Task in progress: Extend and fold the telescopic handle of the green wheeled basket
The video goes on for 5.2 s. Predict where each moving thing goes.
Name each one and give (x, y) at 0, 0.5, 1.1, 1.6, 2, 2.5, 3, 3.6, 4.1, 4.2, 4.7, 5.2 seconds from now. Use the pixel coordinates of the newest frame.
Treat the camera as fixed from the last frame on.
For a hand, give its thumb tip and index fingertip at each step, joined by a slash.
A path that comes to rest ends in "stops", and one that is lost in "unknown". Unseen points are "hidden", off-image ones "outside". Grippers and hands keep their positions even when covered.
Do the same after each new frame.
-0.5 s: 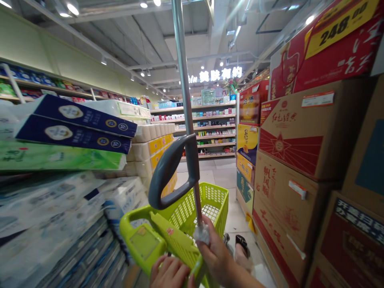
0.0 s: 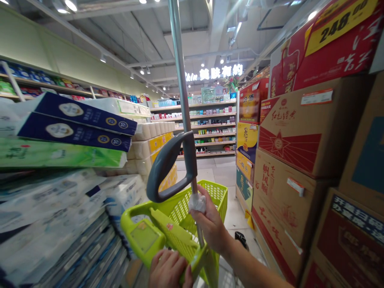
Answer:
green wheeled shopping basket with metal pole: hidden (183, 220) (184, 221) (183, 220) (182, 220) (181, 221) (182, 221) (184, 221) (184, 221) (185, 221) (187, 225) (187, 228)
crumpled white wipe: (197, 203) (191, 191) (192, 167) (192, 146) (182, 146) (161, 146) (195, 180) (199, 233) (198, 235) (197, 233) (186, 240) (174, 254)
right hand: (191, 209)/(192, 188) (185, 202)/(185, 178) unknown

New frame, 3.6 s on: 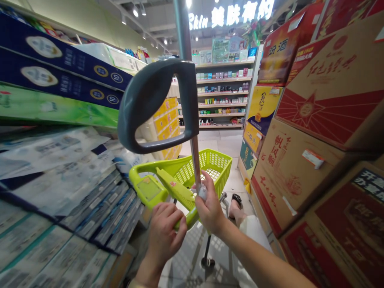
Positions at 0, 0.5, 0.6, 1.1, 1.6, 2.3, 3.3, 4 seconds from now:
green wheeled shopping basket with metal pole: (187, 182) (188, 182) (188, 182) (190, 186) (190, 188) (188, 189) (185, 191) (182, 191)
crumpled white wipe: (202, 193) (201, 194) (200, 193) (189, 198) (177, 207) (177, 215) hidden (179, 189)
left hand: (183, 217)/(183, 225) (182, 217)/(181, 226) (179, 216)/(178, 226) (159, 221)/(165, 223) (176, 221)/(172, 208) (177, 221)/(172, 216) (164, 224)/(167, 221) (165, 226)/(169, 222)
right hand: (197, 199)/(200, 174) (197, 202)/(196, 178) (196, 196)/(194, 177) (188, 208)/(183, 187) (176, 210)/(176, 185) (169, 198)/(165, 201) (168, 205)/(166, 210) (173, 195)/(167, 191)

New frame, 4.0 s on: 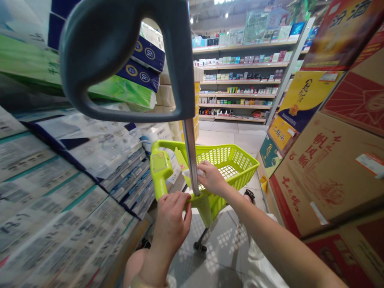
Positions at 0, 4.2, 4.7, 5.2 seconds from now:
green wheeled shopping basket with metal pole: (206, 174) (209, 163) stops
crumpled white wipe: (201, 173) (198, 168) (194, 168) (193, 172)
right hand: (195, 177)/(190, 172) (196, 175)/(195, 157) (193, 174)/(194, 170) (202, 173)/(195, 164)

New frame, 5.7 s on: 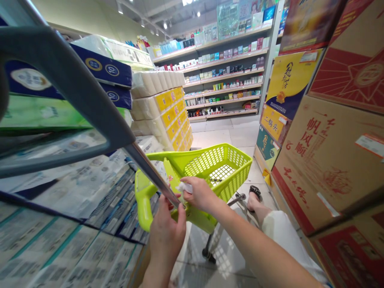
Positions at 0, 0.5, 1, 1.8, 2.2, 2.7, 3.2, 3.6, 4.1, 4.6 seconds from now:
green wheeled shopping basket with metal pole: (198, 179) (197, 180) (195, 190) (196, 194) (195, 195) (196, 196) (197, 203) (201, 219) (206, 236) (208, 238)
crumpled white wipe: (185, 188) (198, 198) (192, 208) (191, 213) (191, 215) hidden hidden hidden hidden hidden
left hand: (180, 203)/(171, 188) (177, 204)/(173, 198) (169, 220)/(165, 215) (168, 226)/(161, 218) (170, 227)/(163, 223) (171, 227)/(164, 222) (173, 236)/(165, 230) (177, 254)/(169, 248) (170, 284)/(157, 268) (170, 286)/(152, 270)
right hand: (186, 194)/(180, 183) (196, 209)/(188, 197) (192, 221)/(184, 207) (179, 232)/(171, 223) (192, 228)/(183, 218) (190, 228)/(181, 222) (187, 237)/(180, 233) (199, 248)/(189, 239) (194, 273)/(183, 265) outside/(177, 274)

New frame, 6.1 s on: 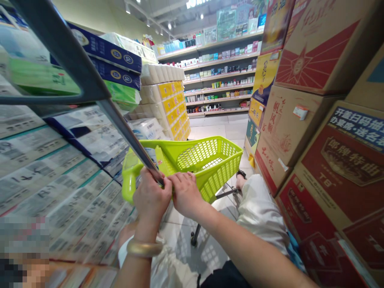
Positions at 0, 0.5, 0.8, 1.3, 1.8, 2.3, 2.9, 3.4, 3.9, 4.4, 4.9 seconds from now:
crumpled white wipe: hidden hidden (193, 174) (191, 175) (188, 176) (187, 176) (191, 175) (188, 176) (192, 179) (191, 188) (192, 186)
right hand: (174, 192)/(168, 182) (176, 190)/(170, 180) (195, 183)/(188, 174) (194, 184)/(186, 174) (190, 185)/(182, 175) (190, 185)/(182, 176) (193, 183)/(185, 174) (191, 184)/(182, 175) (193, 189)/(189, 174) (195, 190)/(188, 186) (197, 189)/(192, 185)

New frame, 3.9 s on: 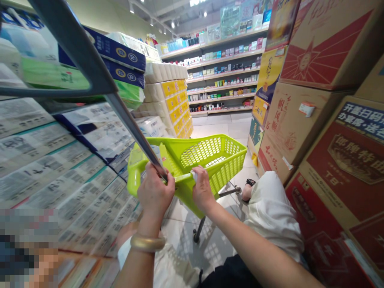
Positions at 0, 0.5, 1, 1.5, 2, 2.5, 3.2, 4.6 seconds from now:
crumpled white wipe: (194, 175) (193, 184) (195, 182) (200, 178) (200, 179) (180, 181) (189, 175) (191, 174)
left hand: (168, 173)/(162, 169) (169, 174)/(161, 169) (170, 173)/(160, 165) (170, 173)/(161, 166) (170, 173)/(161, 166) (170, 174)/(162, 168) (170, 174)/(162, 169) (156, 174)/(134, 159)
right hand: (196, 185)/(191, 170) (198, 186)/(191, 182) (199, 185)/(194, 181) (202, 183)/(197, 178) (203, 184)/(198, 179) (183, 189)/(175, 176) (191, 182)/(185, 172) (193, 180)/(188, 170)

